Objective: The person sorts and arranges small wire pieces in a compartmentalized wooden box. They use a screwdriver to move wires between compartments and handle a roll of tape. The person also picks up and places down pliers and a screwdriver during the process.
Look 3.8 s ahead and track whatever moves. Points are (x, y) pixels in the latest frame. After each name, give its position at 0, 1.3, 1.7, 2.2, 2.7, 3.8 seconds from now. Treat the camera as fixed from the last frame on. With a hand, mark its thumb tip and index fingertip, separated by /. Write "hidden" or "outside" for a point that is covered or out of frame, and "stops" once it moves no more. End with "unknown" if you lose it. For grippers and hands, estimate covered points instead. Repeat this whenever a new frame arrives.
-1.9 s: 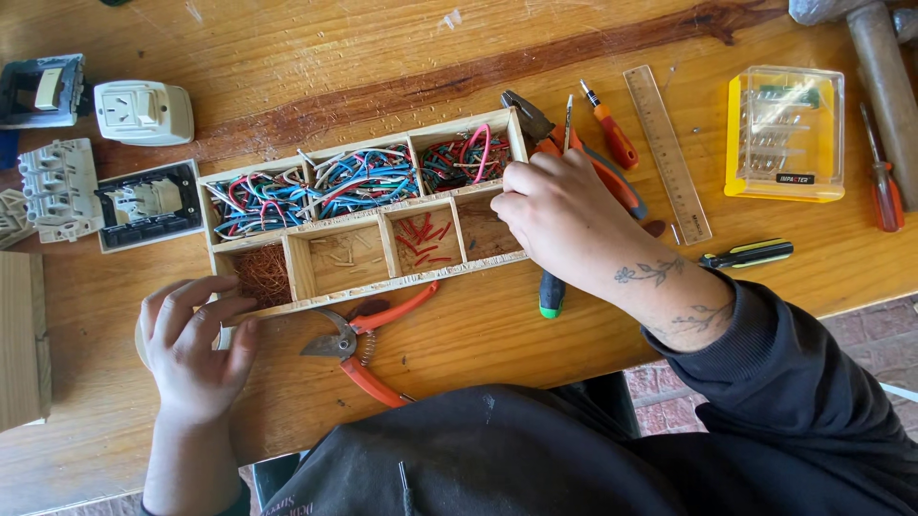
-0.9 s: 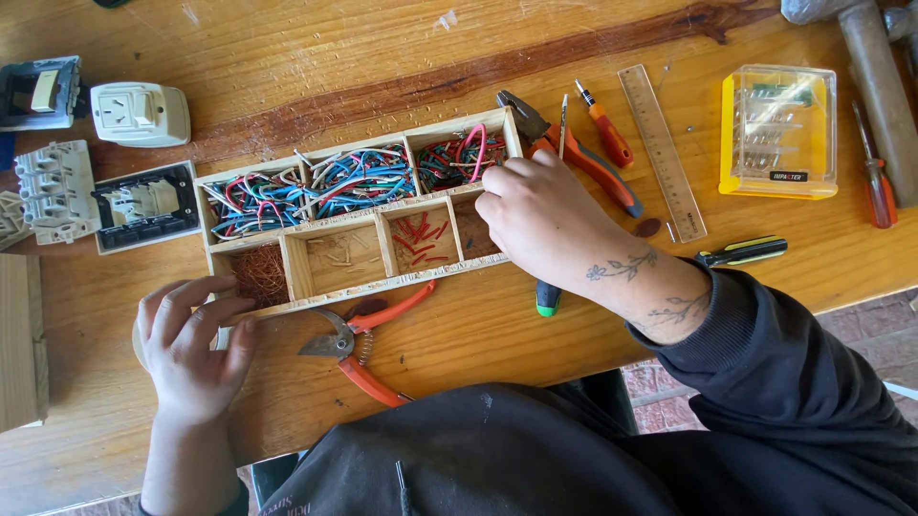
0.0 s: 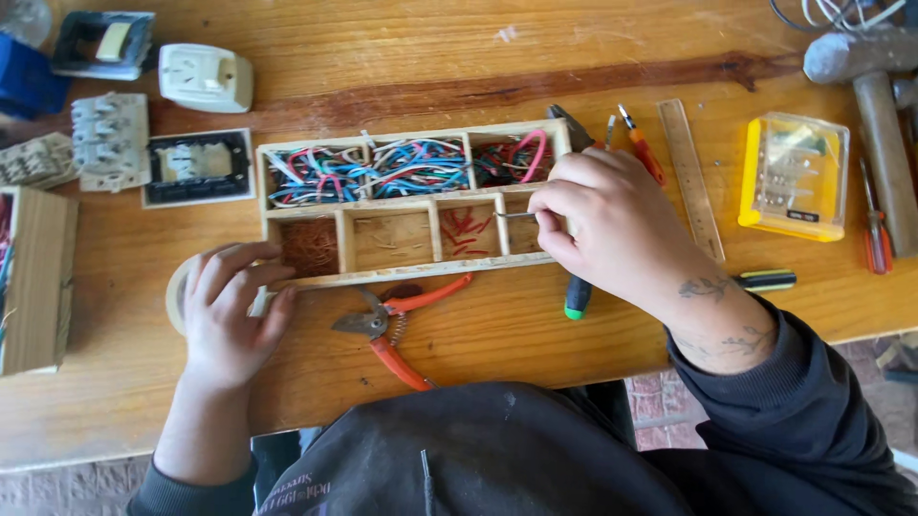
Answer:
metal tweezers: (522, 215) hidden hidden hidden hidden (341, 246)
left hand: (289, 281)/(287, 272) (276, 253)/(260, 259) (288, 252)/(275, 244) (305, 247)/(293, 239) (309, 244)/(295, 238) (295, 284)/(270, 258)
right hand: (548, 211)/(548, 220) (322, 235)/(329, 239) (319, 252)/(324, 257) (329, 256)/(330, 257) (330, 257)/(334, 260) (351, 235)/(348, 236)

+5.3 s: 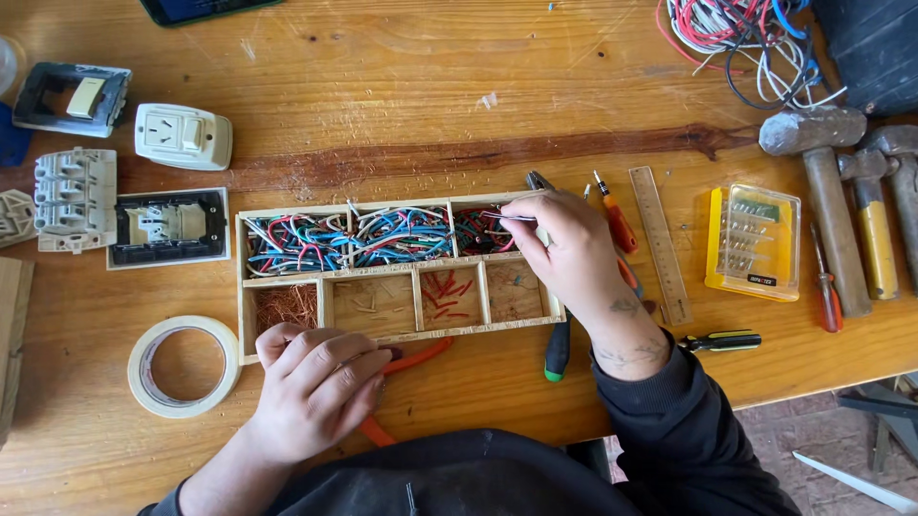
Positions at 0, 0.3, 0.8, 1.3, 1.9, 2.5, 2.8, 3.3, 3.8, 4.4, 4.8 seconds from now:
metal tweezers: (516, 218) (504, 225) (500, 221) (507, 225) (518, 207) (515, 280) (486, 296) (397, 297) (341, 297) (332, 290) (322, 293)
tiny white wire piece: hidden hidden hidden hidden hidden (450, 312) (430, 340) (349, 324) (277, 331) (269, 326) (258, 321)
left hand: (378, 372)/(387, 357) (377, 375)/(386, 359) (371, 378)/(383, 362) (375, 376)/(385, 359) (373, 376)/(382, 362) (371, 359)/(376, 339) (403, 367)/(396, 327) (337, 358)/(315, 319) (276, 336)/(259, 329) (258, 314)/(257, 321) (253, 307)/(252, 312)
right hand: (505, 217)/(509, 213) (493, 219)/(495, 217) (488, 215)/(491, 217) (498, 218)/(498, 218) (509, 208)/(511, 210) (527, 276)/(529, 269) (493, 296)/(495, 289) (412, 292)/(409, 284) (346, 293)/(350, 287) (335, 288)/(337, 279) (321, 293)/(325, 284)

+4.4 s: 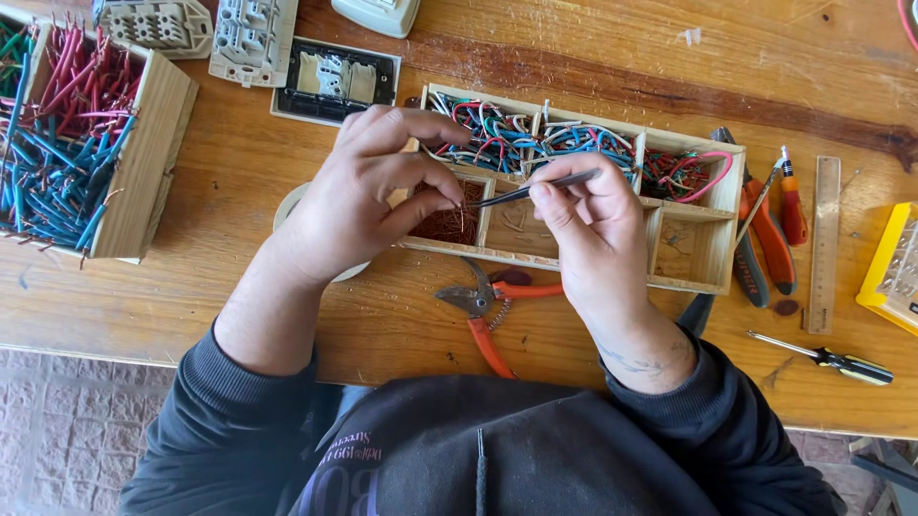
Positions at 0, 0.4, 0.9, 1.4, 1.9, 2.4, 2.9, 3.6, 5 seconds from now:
metal tweezers: (534, 189) (530, 189) (516, 197) (511, 199) (507, 201) (503, 200) (500, 199) (517, 208) (523, 226)
tiny white wire piece: (462, 209) (453, 201) (450, 201) (450, 203) (447, 203) (439, 198) (419, 192) (430, 182) (447, 200)
left hand: (457, 193)/(455, 200) (449, 185)/(448, 190) (451, 185)/(443, 196) (450, 185)/(447, 197) (448, 183)/(444, 198) (443, 185)/(435, 193) (423, 181)/(416, 188) (427, 174)/(434, 174) (442, 198)/(449, 196)
right hand: (540, 188)/(541, 180) (531, 188)/(535, 180) (510, 195)/(512, 189) (502, 195)/(500, 194) (501, 198)/(498, 196) (495, 200)/(500, 198) (491, 198)/(498, 198) (517, 210)/(524, 201) (525, 231)/(542, 227)

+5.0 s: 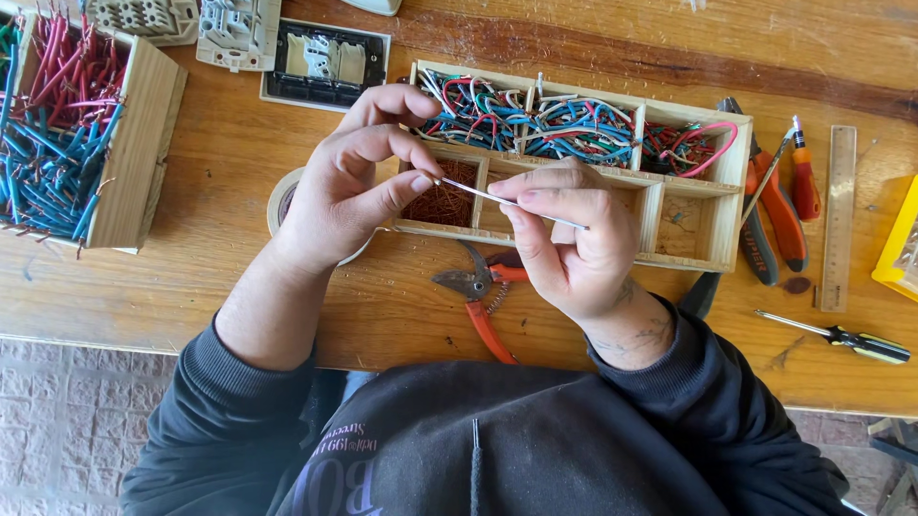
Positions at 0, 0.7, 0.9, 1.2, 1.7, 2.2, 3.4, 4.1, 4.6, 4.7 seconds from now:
metal tweezers: (511, 204) (512, 202) (512, 202) (501, 221) (510, 222) (491, 215) (478, 204) (514, 179) (514, 170) (514, 170)
left hand: (429, 178)/(436, 175) (429, 177)/(436, 176) (432, 178)/(436, 176) (436, 184)/(436, 182) (424, 174)/(414, 176) (432, 171)/(434, 166) (437, 177)/(434, 171) (416, 158)/(420, 153) (424, 158)/(419, 159) (429, 159)/(416, 169)
right hand: (514, 208)/(530, 203) (515, 204)/(534, 200) (515, 205)/(531, 201) (501, 225)/(512, 223) (514, 229)/(529, 226) (488, 215)/(492, 218) (479, 203)/(476, 206) (521, 173)/(522, 177) (512, 165)/(520, 160) (512, 166)/(516, 163)

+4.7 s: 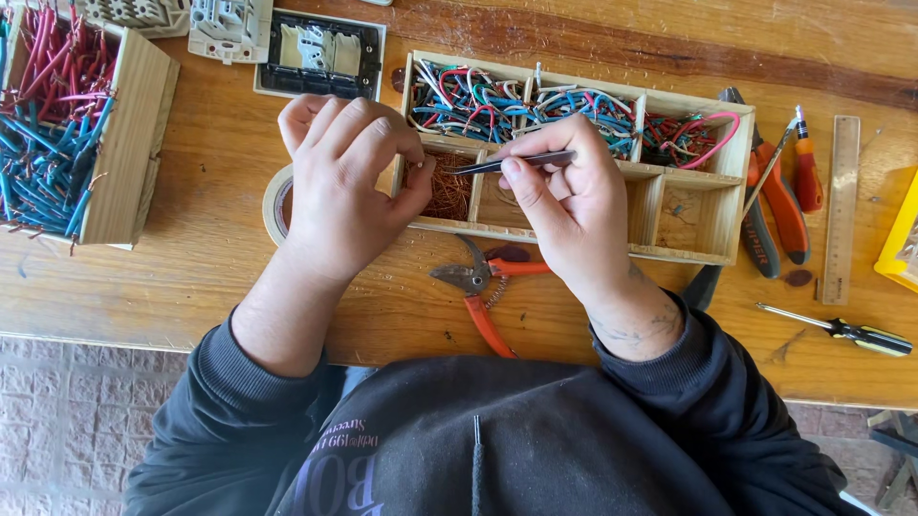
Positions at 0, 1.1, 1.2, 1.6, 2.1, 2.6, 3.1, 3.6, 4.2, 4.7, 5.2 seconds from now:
metal tweezers: (514, 162) (542, 194) (535, 203) (556, 200) (746, 170) (794, 154) (733, 159) (730, 146) (883, 136) (910, 136) (913, 136)
pink looped wire with black taped end: (721, 126) (721, 126) (721, 126) (721, 126) (721, 126) (721, 126) (721, 126) (721, 126) (721, 126) (733, 126) (767, 92)
curved red wire: hidden hidden hidden hidden hidden hidden hidden hidden hidden (705, 144) (720, 118)
left hand: (427, 151)/(414, 161) (446, 176)/(417, 187) (450, 176)/(423, 186) (451, 174)/(447, 189) (521, 172)/(518, 179) (511, 162)/(518, 164) (530, 217)/(535, 210) (539, 215)/(546, 196) (667, 147)/(689, 112) (679, 104)/(683, 103) (704, 63)/(704, 66)
right hand: (511, 158)/(516, 154) (544, 191)/(569, 186) (534, 203)/(558, 200) (548, 200)/(577, 197) (743, 163)/(776, 164) (789, 156)/(818, 150) (725, 158)/(742, 155) (726, 143)/(739, 142) (885, 134)/outside (914, 137)/outside outside

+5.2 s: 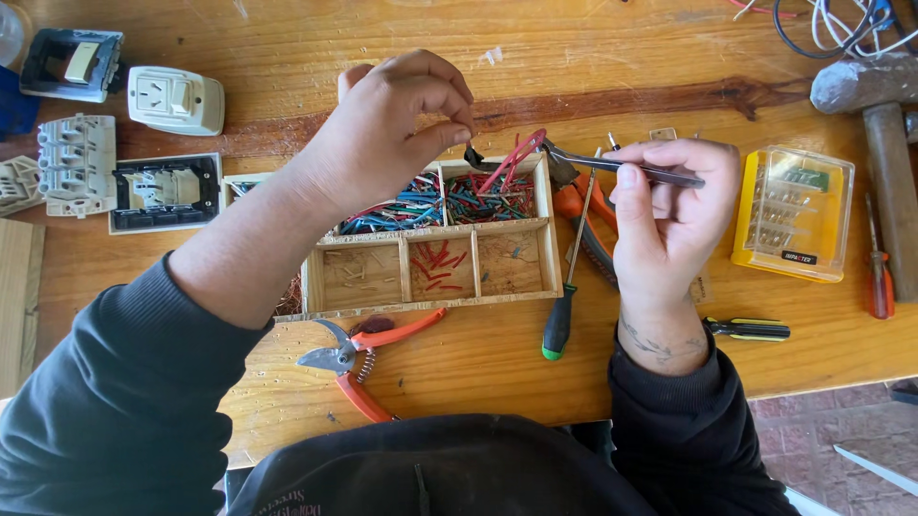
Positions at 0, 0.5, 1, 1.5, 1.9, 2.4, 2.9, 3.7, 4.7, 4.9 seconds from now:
metal tweezers: (625, 168) (620, 168) (599, 169) (580, 174) (569, 177) (556, 178) (530, 189) (518, 188) (462, 242) (384, 278)
pink looped wire with black taped end: (525, 146) (469, 149) (347, 158) (282, 161) (279, 173) (270, 178) stops
curved red wire: (505, 172) (462, 179) (389, 188) stops
short red wire piece: hidden hidden hidden hidden hidden hidden hidden hidden (396, 255) (312, 289)
left hand: (467, 133)/(467, 136) (408, 126)/(408, 130) (282, 130)/(290, 131) (229, 153)/(220, 159) (240, 195)/(230, 199) (240, 213)/(241, 215) (188, 223)/(197, 208) (197, 234)/(211, 220) (293, 320)/(302, 279) (296, 324)/(302, 295)
right hand: (633, 167)/(661, 161) (626, 165)/(653, 160) (600, 165)/(625, 160) (583, 169)/(606, 167) (572, 172)/(595, 166) (556, 170)/(574, 164) (519, 188)/(520, 182) (508, 185)/(515, 187) (467, 240)/(485, 233) (390, 276)/(404, 274)

